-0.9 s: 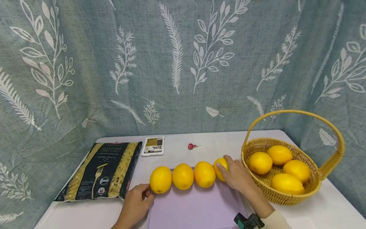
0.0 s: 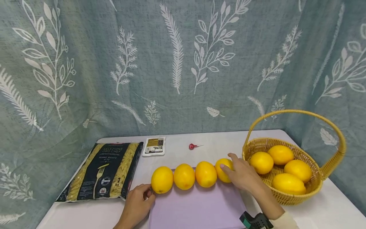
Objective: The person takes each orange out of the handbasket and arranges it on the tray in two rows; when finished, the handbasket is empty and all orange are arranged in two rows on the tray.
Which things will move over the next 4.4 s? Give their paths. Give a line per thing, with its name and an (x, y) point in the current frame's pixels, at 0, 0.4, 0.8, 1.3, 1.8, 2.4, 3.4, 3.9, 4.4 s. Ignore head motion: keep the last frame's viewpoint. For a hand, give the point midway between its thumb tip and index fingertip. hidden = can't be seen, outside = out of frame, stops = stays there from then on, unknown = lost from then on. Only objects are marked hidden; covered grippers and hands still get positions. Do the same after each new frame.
orange: (261, 163) (261, 163) (261, 163) (261, 163) (260, 163) (258, 162) (259, 164) (261, 159) (262, 155)
right hand: (216, 159) (226, 151) (245, 148) (248, 145) (248, 156) (242, 162) (245, 163) (247, 159) (248, 154)

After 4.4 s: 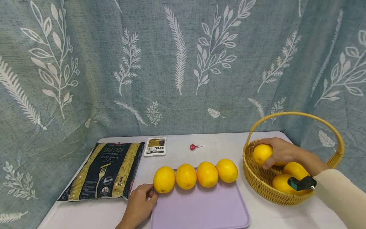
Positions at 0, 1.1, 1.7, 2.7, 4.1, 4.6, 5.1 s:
orange: (264, 155) (239, 161) (217, 171) (182, 193) (165, 213) stops
right hand: (248, 155) (224, 158) (203, 167) (170, 190) (153, 208) (157, 205) (191, 187)

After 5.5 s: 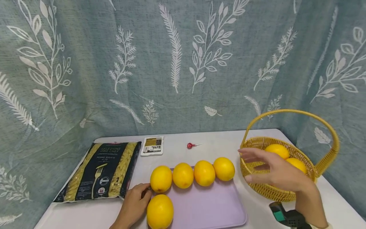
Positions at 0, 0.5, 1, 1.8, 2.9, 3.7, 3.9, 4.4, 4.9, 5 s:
orange: (284, 182) (284, 182) (285, 179) (281, 177) (270, 155) (247, 155) (235, 158) (212, 172) (196, 190) (194, 194)
right hand: (232, 161) (268, 158) (266, 170) (259, 170) (252, 146) (234, 144) (223, 147) (199, 160) (184, 175) (182, 179)

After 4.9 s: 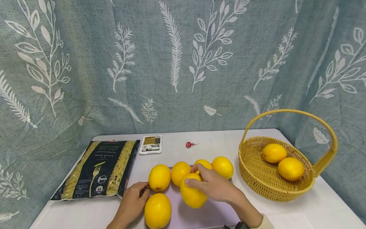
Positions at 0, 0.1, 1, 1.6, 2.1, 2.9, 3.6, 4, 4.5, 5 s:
orange: (194, 190) (192, 194) (185, 204) stops
right hand: (181, 175) (180, 179) (173, 188) (174, 192) (178, 187) (229, 151) (257, 147) (256, 150) (253, 153) (254, 152)

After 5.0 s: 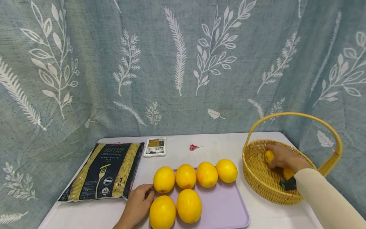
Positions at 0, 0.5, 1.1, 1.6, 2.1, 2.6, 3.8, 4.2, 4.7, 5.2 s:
orange: (274, 156) (271, 150) (260, 157) (250, 165) (237, 177) (227, 193) (213, 203) stops
right hand: (258, 155) (253, 150) (242, 155) (233, 163) (220, 175) (210, 184) (202, 189) (203, 190) (209, 189) (220, 181)

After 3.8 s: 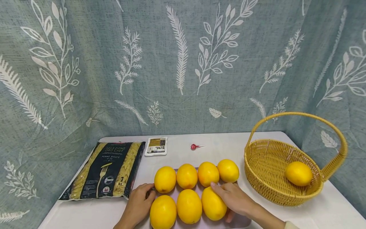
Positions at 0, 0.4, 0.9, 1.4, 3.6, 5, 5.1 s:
orange: (299, 174) (299, 174) (299, 174) (299, 174) (295, 172) (288, 166) (287, 165)
right hand: (203, 189) (204, 190) (210, 188) (221, 180) (273, 159) (269, 163) (268, 163)

